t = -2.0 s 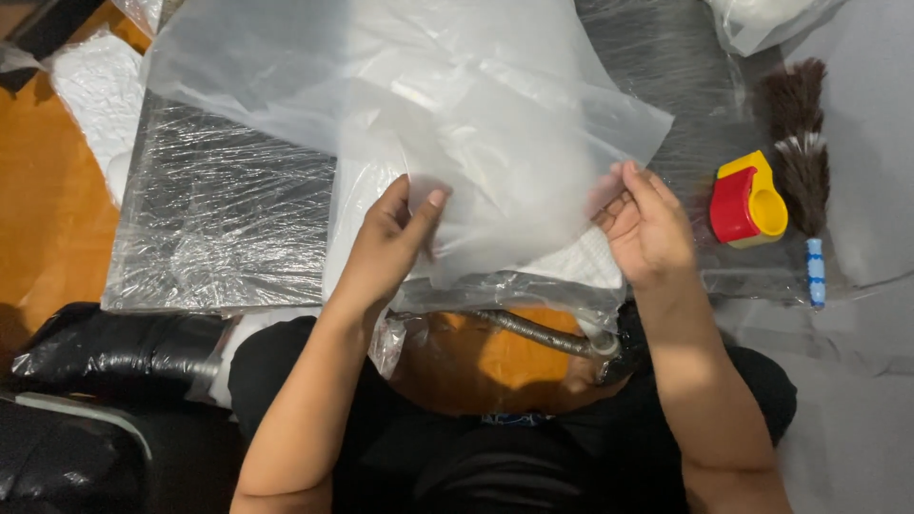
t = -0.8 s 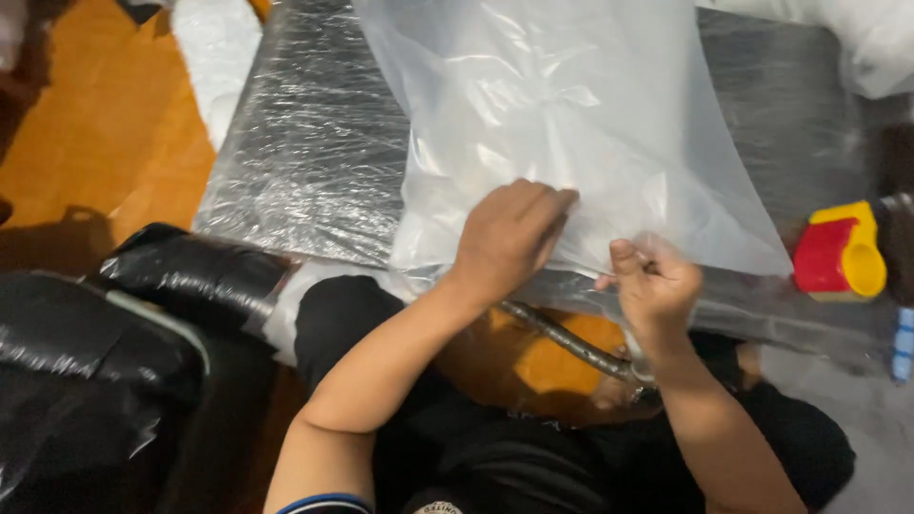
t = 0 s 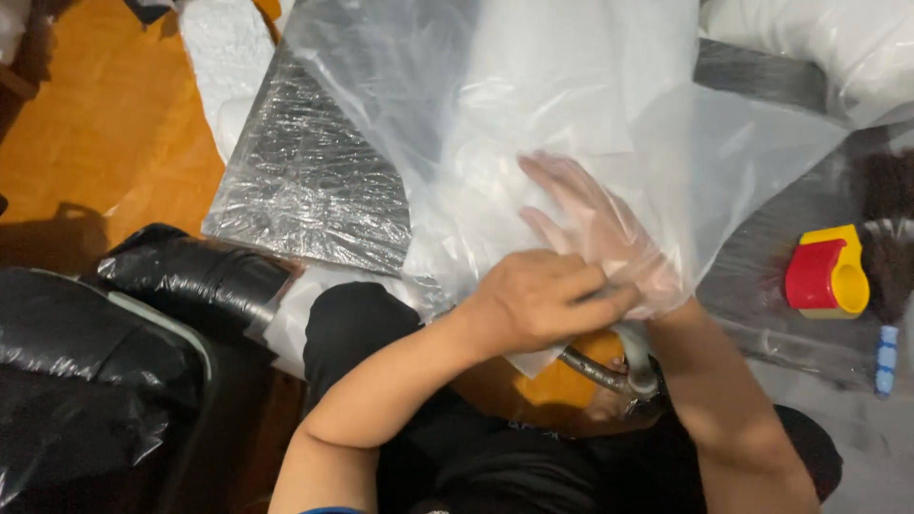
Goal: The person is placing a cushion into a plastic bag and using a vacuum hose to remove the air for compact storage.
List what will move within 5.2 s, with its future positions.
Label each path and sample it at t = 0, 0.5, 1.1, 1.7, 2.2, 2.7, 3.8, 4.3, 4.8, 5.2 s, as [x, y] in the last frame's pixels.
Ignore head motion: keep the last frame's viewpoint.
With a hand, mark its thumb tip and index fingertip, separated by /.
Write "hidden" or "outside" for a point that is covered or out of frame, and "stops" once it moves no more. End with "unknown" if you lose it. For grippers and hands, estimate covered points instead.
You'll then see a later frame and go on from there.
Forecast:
translucent plastic bag: [571, 143] [621, 103] [523, 56] [460, 104] [450, 103] [457, 95] [499, 103] [462, 139] [441, 133] [530, 59]
white cushion in clear wrap: [557, 150] [557, 150] [557, 150] [557, 150] [557, 150] [582, 170] hidden hidden [715, 289] [623, 293]
left hand: [619, 300]/[627, 293] [544, 231]/[538, 161] [454, 29]/[456, 30] [455, 42]/[417, 71] [411, 39]/[416, 33] [433, 44]/[429, 38] [444, 63]/[430, 72] [449, 59]/[434, 76] [457, 39]/[434, 45] [437, 36]/[428, 38]
right hand: [529, 217]/[519, 166] [614, 57]/[699, 24] [684, 195]/[725, 174] [714, 151]/[695, 162] [714, 187]/[676, 190] [654, 139]/[654, 162] unknown

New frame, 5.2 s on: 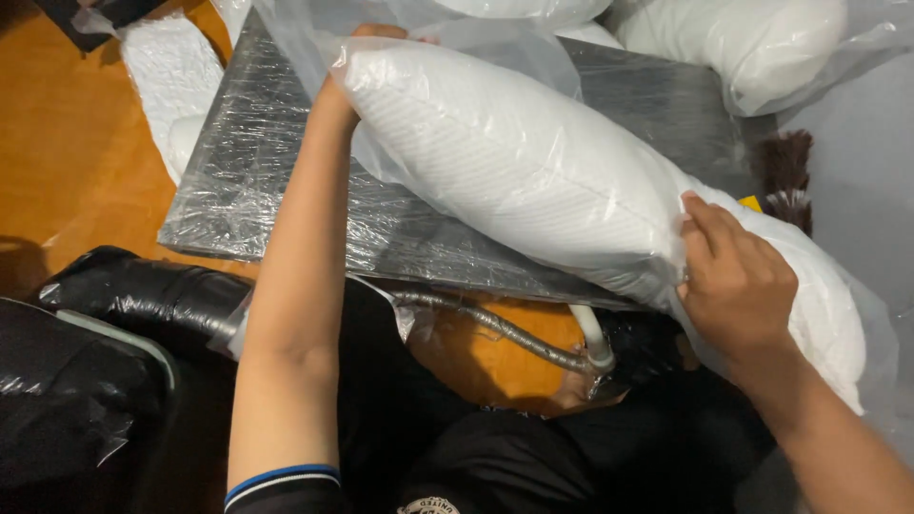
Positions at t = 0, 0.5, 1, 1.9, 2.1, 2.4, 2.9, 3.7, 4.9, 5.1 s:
translucent plastic bag: [486, 40] [455, 28] [392, 92] [344, 70] [344, 69] [372, 68] [469, 66] [524, 107] [532, 256] [558, 172]
white cushion in clear wrap: [586, 193] [579, 211] [624, 174] [619, 150] [564, 182] [526, 208] [500, 251] [511, 252] [526, 295] [558, 172]
left hand: [399, 19]/[391, 23] [378, 44]/[384, 39] [388, 26]/[397, 29] [552, 106]/[557, 73] [477, 148]/[479, 123] [425, 169]/[424, 159] [426, 156]/[409, 148] [399, 193]/[401, 207] [424, 450]/[417, 413] [469, 310]/[438, 311]
right hand: [696, 252]/[689, 223] [594, 308]/[612, 217] [699, 209]/[678, 141] [598, 198]/[610, 126] [456, 292]/[484, 211] [622, 190]/[677, 152] [633, 168]/[646, 167] [628, 289]/[629, 291] [604, 476]/[604, 456] [611, 335]/[630, 331]

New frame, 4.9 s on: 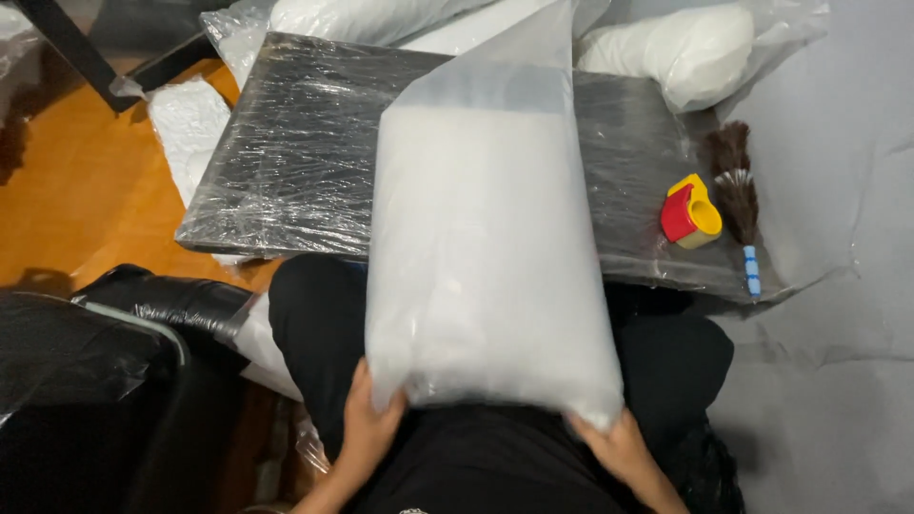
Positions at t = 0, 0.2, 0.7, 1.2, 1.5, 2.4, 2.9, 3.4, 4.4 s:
translucent plastic bag: [488, 221] [498, 144] [499, 174] [497, 183] [500, 181] [493, 185] [495, 200] [507, 129] [480, 150]
white cushion in clear wrap: [488, 257] [498, 144] [500, 187] [495, 189] [496, 185] [490, 186] [492, 201] [508, 100] [478, 119]
left hand: [405, 393]/[397, 361] [433, 260]/[407, 265] [371, 165]/[372, 186] [416, 126]/[411, 164] [440, 124]/[407, 140] [442, 141]/[407, 160] [430, 283]/[399, 277] [444, 205]/[419, 203] [381, 272]/[369, 276]
right hand: [577, 417]/[578, 401] [566, 284]/[588, 286] [637, 182]/[642, 169] [566, 139]/[578, 167] [575, 152]/[590, 165] [581, 159]/[565, 188] [591, 281]/[580, 287] [583, 211]/[586, 217] [495, 275]/[491, 212]

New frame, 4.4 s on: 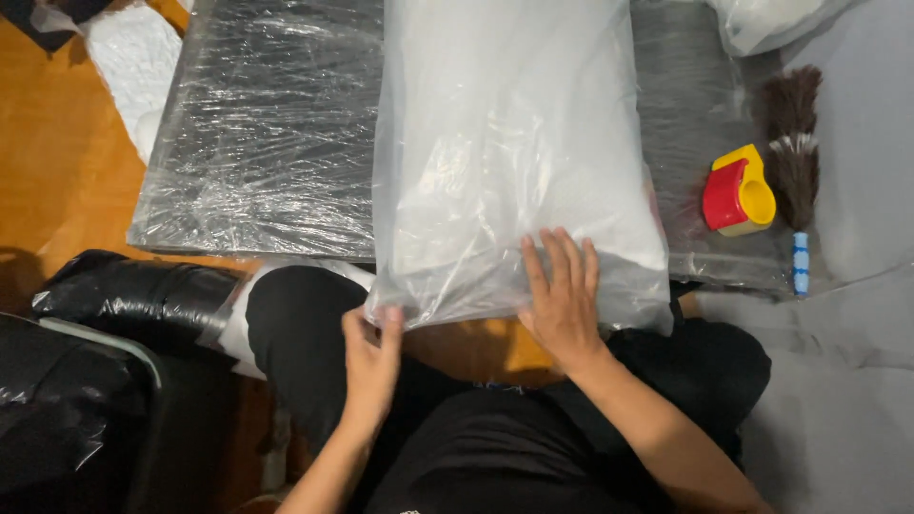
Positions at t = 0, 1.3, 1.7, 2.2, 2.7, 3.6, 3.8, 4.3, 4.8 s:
translucent plastic bag: [514, 157] [639, 141] [590, 118] [515, 133] [516, 156] [515, 173] [518, 176] stops
white cushion in clear wrap: [517, 128] [623, 140] [585, 102] [519, 112] [526, 133] stops
left hand: [395, 315]/[381, 309] [534, 205]/[562, 213] [423, 54]/[412, 76] [460, 109]/[405, 100] [415, 196]/[371, 182] [545, 270]/[553, 256] [550, 297]/[557, 279] [624, 298]/[600, 290] [613, 280]/[603, 289]
right hand: [524, 300]/[525, 239] [710, 230]/[796, 238] [745, 152]/[716, 141] [595, 208]/[574, 215] [602, 288]/[591, 288] [611, 279]/[619, 276] [614, 269]/[619, 273] [625, 278]/[624, 279] [625, 275]/[635, 273]

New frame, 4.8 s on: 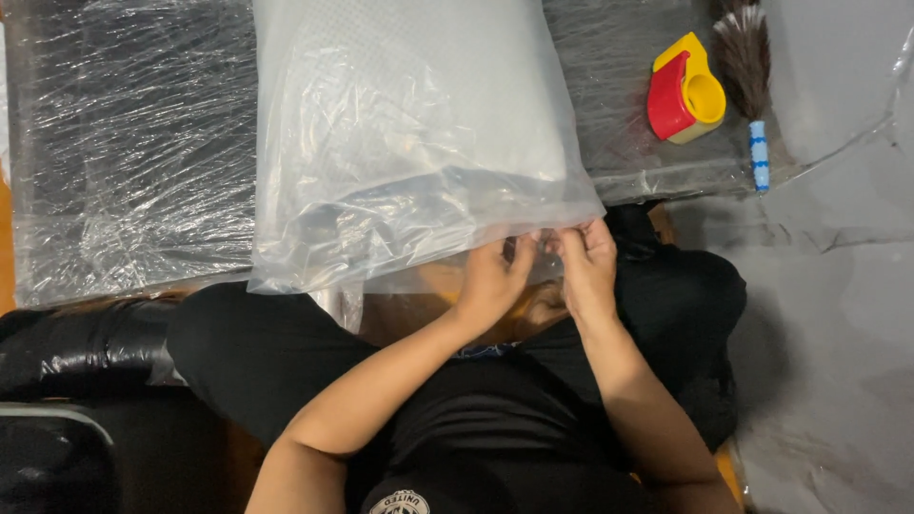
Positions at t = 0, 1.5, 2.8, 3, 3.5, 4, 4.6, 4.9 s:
vacuum hose with grey nozzle: hidden [536, 252] [592, 254] [609, 244] [605, 229] [594, 230] [584, 230] [574, 235]
left hand: [536, 232]/[531, 243] [531, 218]/[520, 200] [522, 232]/[505, 213] [523, 231]/[505, 214] [518, 228]/[498, 203] [517, 227]/[494, 210] [519, 230]/[502, 227] [519, 230]/[503, 229]
right hand: [551, 221]/[561, 217] [510, 267]/[533, 250] [549, 273]/[553, 236] [549, 258]/[558, 217] [546, 243]/[550, 207] [540, 225]/[538, 209] [530, 229]/[543, 188] [528, 233]/[543, 193]

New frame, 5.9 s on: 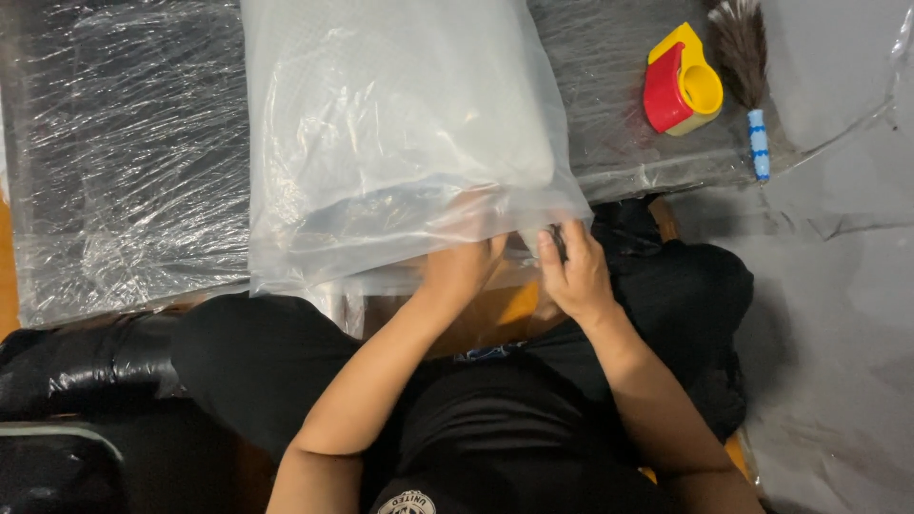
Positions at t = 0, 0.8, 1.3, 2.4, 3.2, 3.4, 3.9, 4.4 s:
vacuum hose with grey nozzle: [546, 240] [547, 248] [541, 243] [549, 263] [546, 262] [549, 265] [546, 261] [546, 257]
left hand: [513, 207]/[499, 211] [514, 215]/[498, 220] [516, 229]/[507, 224] [533, 246]/[533, 229] [541, 225]/[529, 234] [544, 240]/[522, 223] [539, 231]/[536, 238] [528, 213]/[523, 203]
right hand: [535, 235]/[544, 233] [541, 228]/[539, 247] [532, 227]/[539, 243] [538, 222]/[556, 196] [547, 215]/[548, 199] [551, 213]/[554, 197] [543, 214]/[555, 207] [544, 218]/[558, 197]

